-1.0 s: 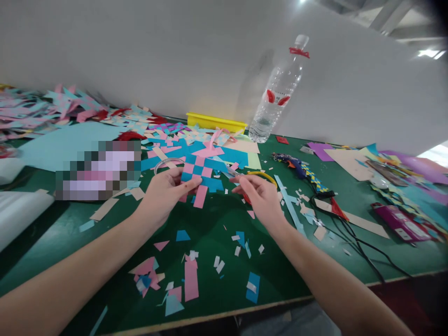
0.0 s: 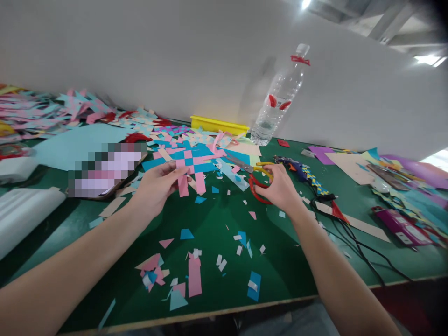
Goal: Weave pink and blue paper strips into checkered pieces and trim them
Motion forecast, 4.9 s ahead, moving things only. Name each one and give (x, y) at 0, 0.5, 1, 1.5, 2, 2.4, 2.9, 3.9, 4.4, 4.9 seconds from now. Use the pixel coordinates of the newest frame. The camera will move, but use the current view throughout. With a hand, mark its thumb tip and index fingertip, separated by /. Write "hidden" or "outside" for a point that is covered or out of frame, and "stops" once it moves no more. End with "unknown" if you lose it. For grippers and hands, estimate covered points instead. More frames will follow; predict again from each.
pink and blue woven paper piece: (189, 162) (188, 157) (194, 170) (190, 165) (190, 164) (189, 165) (188, 165) (191, 166) stops
red and yellow handled scissors: (256, 175) (258, 174) (250, 180) (250, 178) (249, 177) (248, 177) (248, 176) (246, 181) stops
left hand: (191, 169)/(189, 169) (184, 164)/(183, 164) (193, 168)/(189, 169) (189, 165)/(187, 165) (186, 166)/(185, 165) (186, 165)/(183, 164) (183, 163)/(180, 162) (190, 168)/(181, 174) stops
right hand: (256, 185)/(262, 170) (254, 184)/(263, 169) (245, 194)/(252, 174) (249, 189)/(254, 170) (249, 187)/(254, 172) (250, 184)/(256, 170) (254, 182)/(256, 171) (243, 189)/(254, 177) stops

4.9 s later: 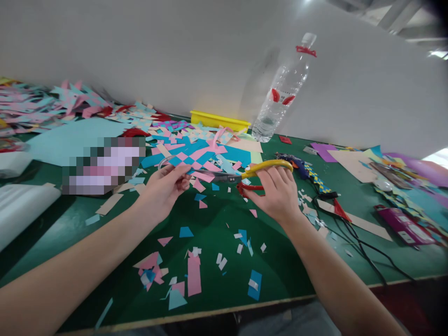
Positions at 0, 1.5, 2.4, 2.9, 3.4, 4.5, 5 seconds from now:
pink and blue woven paper piece: (192, 161) (198, 168) (193, 157) (197, 162) (201, 168) stops
red and yellow handled scissors: (247, 177) (263, 167) (245, 213) (245, 212) (242, 212) (241, 213) (240, 218)
left hand: (190, 166)/(183, 169) (193, 165)/(190, 164) (185, 157)/(182, 158) unknown
right hand: (246, 187)/(254, 173) (254, 176)/(265, 159) (242, 226)/(240, 229) (243, 223)/(239, 228) (239, 224)/(239, 231) (240, 226)/(243, 233) (242, 230)/(248, 235)

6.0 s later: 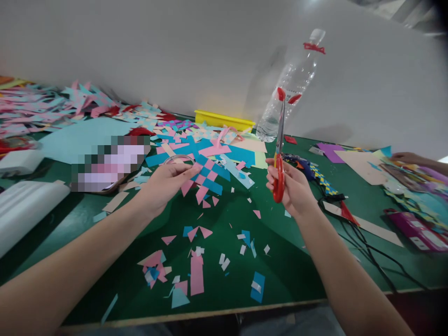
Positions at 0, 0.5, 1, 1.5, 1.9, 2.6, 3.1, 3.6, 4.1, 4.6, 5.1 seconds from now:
pink and blue woven paper piece: (206, 175) (205, 177) (204, 179) (195, 166) (185, 149) (192, 151) (192, 151) (195, 153) (196, 154) (197, 163) (205, 179)
red and yellow handled scissors: (279, 161) (276, 164) (267, 174) (257, 183) (250, 192) (251, 199) (254, 200) (254, 202) (254, 203) (265, 182) (275, 166)
right hand: (268, 169)/(267, 162) (267, 170)/(266, 165) (256, 175)/(252, 173) (248, 198)/(248, 180) (249, 211)/(246, 187) (250, 218)/(248, 210) (251, 217)/(245, 208) (252, 217)/(246, 212) (253, 219)/(253, 217) (257, 194)/(253, 187) (264, 171)/(264, 169)

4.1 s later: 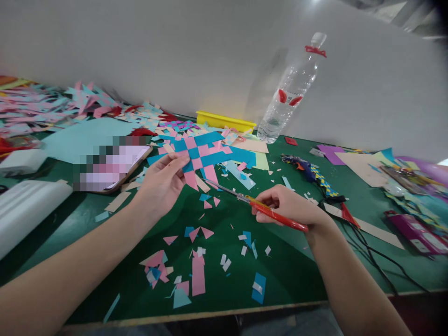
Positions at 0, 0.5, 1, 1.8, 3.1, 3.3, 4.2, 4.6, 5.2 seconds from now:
pink and blue woven paper piece: (199, 155) (199, 163) (207, 179) (208, 181) (211, 196) (211, 194) (213, 194) (216, 201) (216, 201)
red and yellow handled scissors: (255, 203) (267, 183) (277, 167) (264, 177) (268, 180) stops
thin roll of tape: (182, 165) (182, 165) (182, 165) (182, 165) (182, 165) (182, 165) (193, 161) (211, 175) (205, 178)
left hand: (189, 157)/(183, 156) (193, 162)/(187, 160) (203, 169)/(201, 168) (205, 172)/(203, 167) (213, 180)/(212, 185) (207, 175)/(208, 174) (195, 176)/(193, 177) (211, 193)/(212, 191) (214, 192)/(209, 190)
right hand: (254, 220)/(254, 218) (259, 195)/(254, 188) (265, 173)/(266, 171) (265, 183)/(270, 176) (219, 187)/(218, 192) (221, 187)/(221, 192) (224, 186)/(220, 178) (221, 189)/(220, 189) (217, 193)/(220, 194)

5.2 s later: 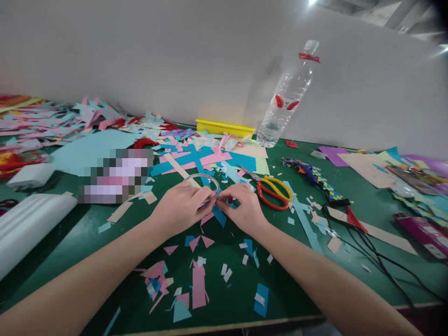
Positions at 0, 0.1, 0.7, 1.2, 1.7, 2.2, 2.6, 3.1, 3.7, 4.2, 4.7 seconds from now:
thin roll of tape: (203, 188) (203, 188) (207, 184) (207, 186) (212, 189) (180, 171) (183, 176) stops
left hand: (212, 201)/(208, 199) (212, 200)/(208, 199) (211, 201)/(214, 199) (213, 202)/(214, 202) (213, 201)/(219, 201) (187, 177)/(190, 177) (212, 195)/(210, 181) (218, 213)/(218, 185) (214, 194)/(218, 192) (219, 196)/(222, 191) (218, 196)/(224, 192)
right hand: (216, 201)/(219, 202) (217, 200)/(217, 200) (218, 203)/(216, 205) (219, 201)/(217, 207) (222, 205)/(216, 208) (229, 191)/(227, 183) (228, 195)/(221, 179) (225, 198)/(218, 179) (226, 191)/(222, 182) (222, 193)/(220, 194) (222, 192)/(221, 193)

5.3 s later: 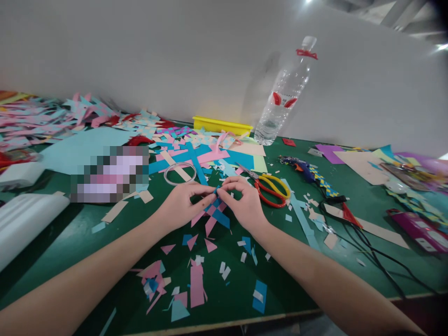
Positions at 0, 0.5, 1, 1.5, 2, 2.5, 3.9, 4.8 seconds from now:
left hand: (217, 196)/(222, 192) (216, 196)/(221, 192) (213, 190)/(214, 192) (215, 195)/(215, 198) (213, 194)/(212, 198) (213, 192)/(213, 195) (216, 198)/(216, 201) (216, 199)/(216, 202)

